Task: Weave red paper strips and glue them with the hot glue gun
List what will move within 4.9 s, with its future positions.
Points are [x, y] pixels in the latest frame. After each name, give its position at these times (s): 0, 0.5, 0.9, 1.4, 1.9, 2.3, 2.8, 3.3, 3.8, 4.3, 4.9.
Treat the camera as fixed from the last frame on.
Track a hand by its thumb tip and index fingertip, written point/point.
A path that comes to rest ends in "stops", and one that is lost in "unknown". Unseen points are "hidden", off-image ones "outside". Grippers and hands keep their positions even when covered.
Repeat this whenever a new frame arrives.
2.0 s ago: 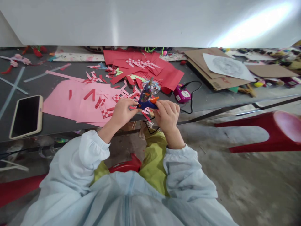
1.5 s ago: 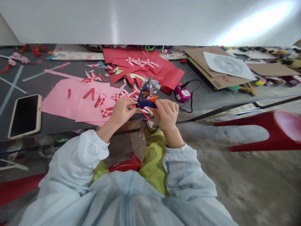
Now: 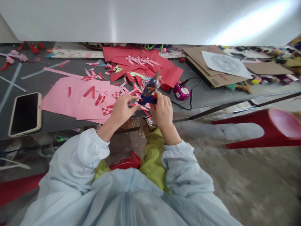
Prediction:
blue hot glue gun: [150, 92] [159, 90] [159, 88] [142, 89] [138, 91] [140, 92] [145, 88] [144, 87] [142, 89] [139, 92] [138, 96]
red and pink woven paper piece: [106, 110] [106, 110] [106, 110] [106, 110] [106, 110] [107, 112] [108, 111] [103, 104] [107, 109] [106, 112] [108, 112]
left hand: [139, 105]/[138, 99] [139, 112]/[134, 114] [137, 130]/[133, 132] [115, 125]/[113, 129] [99, 118]/[99, 121] [111, 116]/[108, 112] [110, 114]/[107, 115] [99, 101]/[100, 103] [103, 107]/[104, 110] [102, 113]/[103, 111] [109, 116]/[109, 115]
right hand: [149, 103]/[153, 91] [156, 105]/[161, 91] [155, 104]/[150, 95] [148, 94]/[138, 103] [143, 93]/[133, 103] [146, 94]/[136, 104] [151, 88]/[139, 100] [150, 87]/[138, 99] [148, 89]/[138, 101] [145, 92]/[138, 105] [143, 96]/[138, 109]

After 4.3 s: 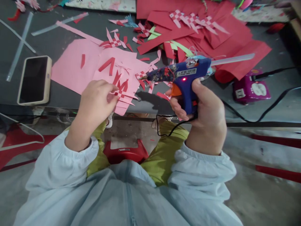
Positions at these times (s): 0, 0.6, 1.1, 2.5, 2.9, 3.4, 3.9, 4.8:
blue hot glue gun: [182, 75] [178, 81] [181, 82] [180, 86] [164, 97] [159, 98] stops
red and pink woven paper piece: [120, 95] [123, 96] [124, 95] [127, 93] stops
left hand: [115, 96]/[117, 92] [124, 102]/[123, 99] [126, 98]/[123, 99] [127, 92]/[124, 99] stops
right hand: [195, 77]/[170, 95] [188, 83]/[169, 101] [192, 84]/[173, 103] [189, 88]/[172, 105] [170, 100]/[158, 115] [166, 100]/[156, 116] stops

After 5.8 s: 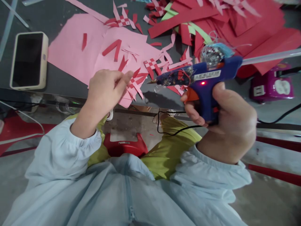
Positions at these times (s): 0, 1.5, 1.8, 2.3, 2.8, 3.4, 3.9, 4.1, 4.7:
blue hot glue gun: [201, 78] [194, 80] [194, 81] [191, 81] [189, 80] [193, 79] [196, 79] [200, 80] [199, 83]
red and pink woven paper piece: hidden [132, 82] [131, 82] [131, 82] [133, 85] [138, 85] [139, 84] stops
right hand: [216, 83]/[188, 98] [206, 85]/[180, 100] [207, 84]/[181, 101] [204, 84]/[179, 103] [202, 82]/[177, 101] [206, 83]/[180, 102] [207, 84]/[182, 102] [211, 83]/[184, 102] [210, 87]/[184, 106]

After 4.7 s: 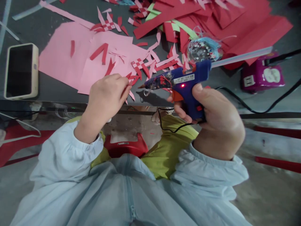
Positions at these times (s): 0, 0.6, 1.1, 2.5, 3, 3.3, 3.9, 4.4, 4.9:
blue hot glue gun: [182, 81] [168, 87] [166, 87] [172, 89] [186, 79] [184, 79] [183, 80] stops
left hand: [129, 86]/[126, 91] [127, 85]/[125, 91] [126, 85]/[125, 91] [126, 88]/[125, 94] [123, 97]/[128, 98] [123, 96]/[128, 98] [125, 98]/[131, 95] [123, 95]/[127, 93] [125, 98]/[129, 97]
right hand: [191, 84]/[171, 104] [176, 88]/[162, 108] [175, 89]/[164, 108] [183, 89]/[172, 111] [198, 82]/[177, 102] [195, 82]/[173, 100] [193, 83]/[172, 102] stops

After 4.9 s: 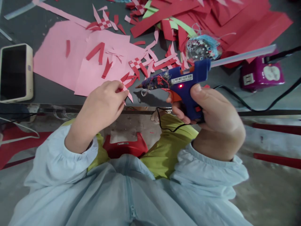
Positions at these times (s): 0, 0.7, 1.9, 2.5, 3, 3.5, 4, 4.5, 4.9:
blue hot glue gun: [179, 82] [176, 82] [176, 83] [189, 73] [228, 50] [229, 51] [225, 53] [228, 54] [223, 55]
red and pink woven paper piece: [124, 85] [123, 86] [123, 86] [119, 86] [123, 84] [121, 79] [126, 88] [130, 77] [128, 88]
left hand: [123, 99]/[127, 98] [120, 104]/[129, 100] [119, 103]/[127, 103] [112, 86]/[115, 78] [122, 92]/[124, 79] [127, 81]/[122, 72] [127, 93]/[132, 78] [125, 80]/[132, 70] [135, 90]/[135, 88]
right hand: [190, 84]/[171, 104] [187, 84]/[170, 105] [187, 85]/[170, 105] [200, 77]/[177, 98] [255, 51]/[194, 77] [256, 51]/[194, 77] [259, 50]/[193, 80] [263, 52]/[197, 83] [254, 52]/[192, 80]

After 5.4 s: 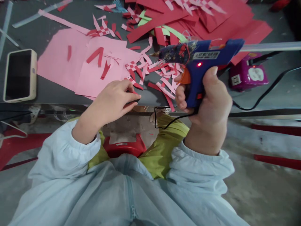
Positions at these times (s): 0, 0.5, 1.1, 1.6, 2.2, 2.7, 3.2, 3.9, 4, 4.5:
blue hot glue gun: [199, 58] [200, 59] [197, 63] [196, 66] [170, 86] [167, 87] [166, 87] [166, 87] stops
red and pink woven paper piece: [130, 92] [131, 91] [134, 90] [135, 89] [133, 85] stops
left hand: [136, 102]/[139, 100] [136, 102]/[139, 99] [136, 97]/[133, 96] [133, 91]/[135, 88] [128, 87]/[135, 80] [128, 87]/[136, 79] [129, 87]/[136, 80] [129, 86]/[136, 77] stops
right hand: [219, 57]/[177, 82] [218, 57]/[179, 82] [213, 62]/[181, 86] [206, 70]/[181, 89] [178, 88]/[166, 107] [173, 90]/[167, 108] [171, 89]/[167, 108] [172, 87]/[165, 106] [170, 86]/[164, 106] [169, 85]/[164, 106]

